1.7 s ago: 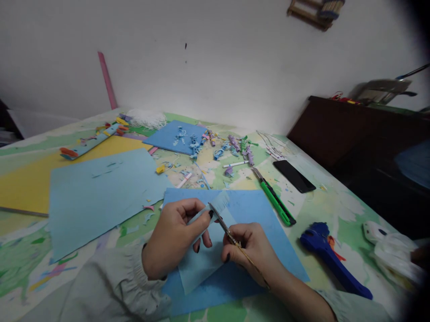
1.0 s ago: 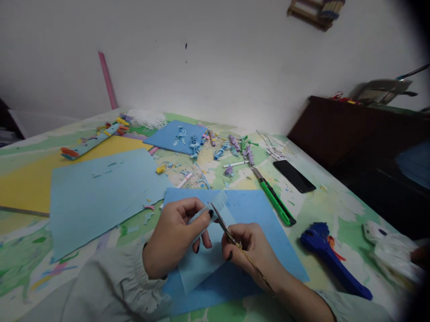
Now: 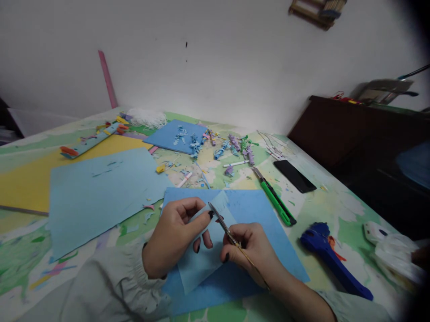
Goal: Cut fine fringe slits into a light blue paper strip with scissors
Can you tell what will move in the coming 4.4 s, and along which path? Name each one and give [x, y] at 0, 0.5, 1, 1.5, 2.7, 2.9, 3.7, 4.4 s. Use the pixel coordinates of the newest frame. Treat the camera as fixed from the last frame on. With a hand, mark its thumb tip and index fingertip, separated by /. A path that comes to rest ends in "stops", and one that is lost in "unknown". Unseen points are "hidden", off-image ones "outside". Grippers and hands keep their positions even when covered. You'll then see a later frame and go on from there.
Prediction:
gold-handled scissors: [233, 240] [234, 241] [234, 241] [233, 239] [234, 240] [235, 240] [250, 219] [257, 226]
left hand: [217, 212]/[213, 223] [218, 211]/[213, 221] [216, 213]/[217, 220] [215, 212]/[215, 221] [216, 213]/[215, 223] [216, 210]/[213, 221] [210, 210]/[209, 220] [231, 229]/[227, 235]
right hand: [211, 255]/[231, 258] [222, 252]/[232, 257] [215, 254]/[228, 256] [212, 253]/[228, 257] [218, 253]/[227, 257] [219, 252]/[228, 256] [235, 216]/[228, 209] [239, 225]/[240, 228]

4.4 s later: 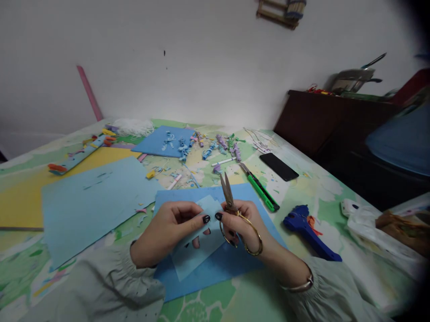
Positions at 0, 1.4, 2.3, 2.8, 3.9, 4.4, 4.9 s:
gold-handled scissors: [235, 213] [235, 212] [229, 232] [225, 235] stops
left hand: [212, 218]/[210, 224] [199, 203]/[194, 206] [204, 207]/[203, 214] [203, 210]/[199, 217] stops
right hand: [219, 214]/[222, 218] [217, 219]/[221, 217] [210, 242]/[221, 245] [206, 249]/[219, 248] [203, 247]/[224, 248] stops

